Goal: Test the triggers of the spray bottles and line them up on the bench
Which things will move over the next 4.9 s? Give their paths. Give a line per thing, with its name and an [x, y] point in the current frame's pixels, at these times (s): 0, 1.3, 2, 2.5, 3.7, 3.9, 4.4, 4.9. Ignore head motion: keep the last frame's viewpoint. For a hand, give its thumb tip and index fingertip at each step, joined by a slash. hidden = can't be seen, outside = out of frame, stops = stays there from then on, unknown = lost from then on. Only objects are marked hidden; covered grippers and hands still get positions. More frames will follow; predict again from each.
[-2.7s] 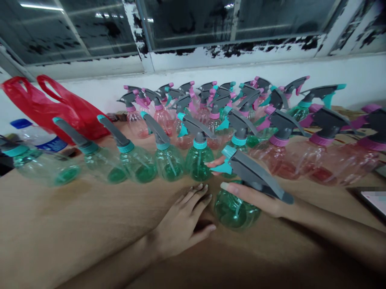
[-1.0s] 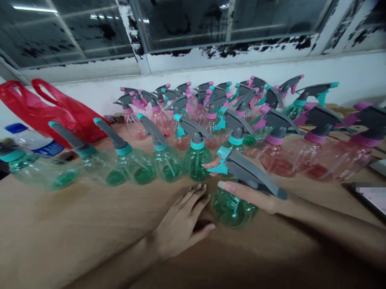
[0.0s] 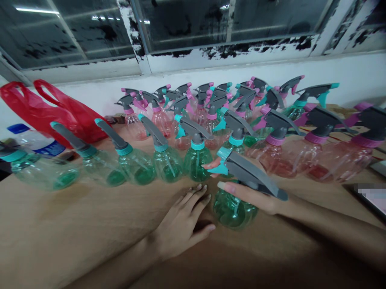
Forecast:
green spray bottle with grey and teal trigger: [236, 193] [234, 198] [229, 215] [87, 243] [73, 171] [68, 171] [67, 164] [67, 164]
green spray bottle with grey and teal trigger: [98, 161] [98, 161] [98, 161] [98, 161] [92, 168] [90, 169] [81, 229] [192, 223]
left hand: [213, 227]/[211, 198] [241, 235]/[221, 193] [243, 254]/[215, 196] [105, 261]/[89, 227] [79, 182]/[59, 168] [71, 185]/[40, 169] [112, 256]/[87, 216] [201, 273]/[178, 211]
right hand: [220, 189]/[214, 174] [222, 184]/[214, 174] [208, 213]/[202, 188] outside/[63, 209] [58, 149]/[63, 143] [53, 150]/[67, 143] [14, 217]/[48, 199] [204, 288]/[168, 193]

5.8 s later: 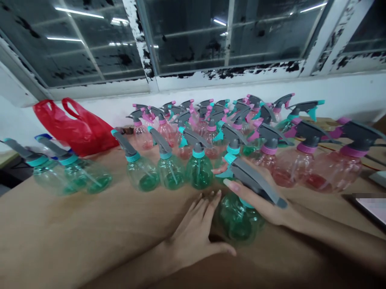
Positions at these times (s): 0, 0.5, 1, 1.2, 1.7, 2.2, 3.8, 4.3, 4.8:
green spray bottle with grey and teal trigger: [242, 206] [248, 203] [248, 204] [247, 203] [246, 203] [247, 203] [248, 195] [248, 195] [251, 198]
left hand: [236, 257]/[221, 193] [236, 251]/[223, 199] [228, 238]/[219, 202] stops
right hand: [226, 185]/[221, 176] [237, 189]/[238, 190] [232, 197]/[225, 178] [233, 193]/[224, 180] [232, 195]/[219, 175] [233, 195]/[222, 179] [237, 180]/[226, 172] [237, 185]/[223, 174] [238, 177]/[234, 183]

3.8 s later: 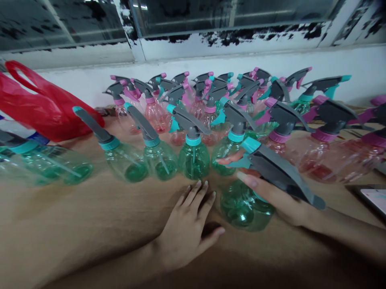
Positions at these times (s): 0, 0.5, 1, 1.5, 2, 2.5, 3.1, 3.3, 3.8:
right hand: [241, 178]/[227, 167] [241, 186]/[224, 169] [242, 174]/[235, 180] [236, 178]/[227, 162] [240, 179]/[228, 161] [239, 180]/[230, 163] [240, 181]/[231, 161] [239, 179]/[230, 160] [237, 177]/[226, 164]

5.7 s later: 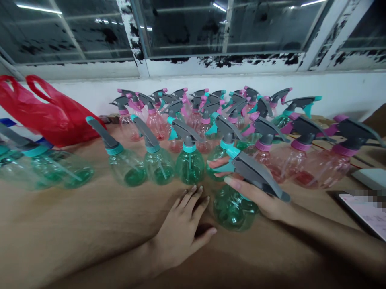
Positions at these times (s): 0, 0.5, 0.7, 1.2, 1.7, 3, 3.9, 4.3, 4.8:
green spray bottle with grey and teal trigger: [238, 193] [238, 192] [239, 193] [241, 196] [238, 193] [239, 194] [242, 201] [238, 200] [196, 214]
left hand: [214, 230]/[210, 199] [214, 231]/[209, 199] [214, 231]/[209, 199] [214, 230]/[210, 199] [214, 230]/[210, 199] [214, 230]/[210, 199] [213, 229]/[211, 199] [213, 237]/[211, 193] [197, 249]/[189, 201]
right hand: [227, 183]/[218, 167] [225, 182]/[218, 167] [225, 182]/[218, 166] [228, 179]/[226, 178] [225, 181]/[218, 167] [226, 182]/[218, 167] [228, 186]/[222, 181] [226, 189]/[218, 174] [174, 205]/[171, 189]

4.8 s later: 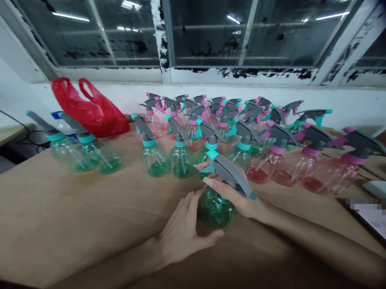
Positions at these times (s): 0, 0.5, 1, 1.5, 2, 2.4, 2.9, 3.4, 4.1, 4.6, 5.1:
green spray bottle with grey and teal trigger: [219, 197] [149, 212] [102, 198] [116, 164] [122, 154] stops
green spray bottle with grey and teal trigger: [153, 152] [153, 152] [153, 152] [153, 152] [150, 156] [147, 166] [166, 198] [227, 199] [252, 191] [254, 190] [255, 194]
left hand: [216, 229]/[210, 188] [162, 236]/[147, 198] [111, 210]/[100, 190] [121, 173]/[109, 158] [125, 161]/[115, 148] [122, 181]/[111, 159] [168, 221]/[156, 185] [238, 228]/[226, 185] [217, 219]/[218, 189] [217, 220]/[219, 193] [218, 220]/[217, 193]
right hand: [207, 183]/[203, 172] [121, 203]/[121, 186] [56, 214]/[72, 173] [125, 126]/[133, 119] [137, 131]/[140, 120] [128, 140]/[132, 130] [158, 219]/[162, 161] [219, 194]/[212, 168] [244, 173]/[235, 164] [244, 174]/[238, 165] [246, 171]/[244, 177]

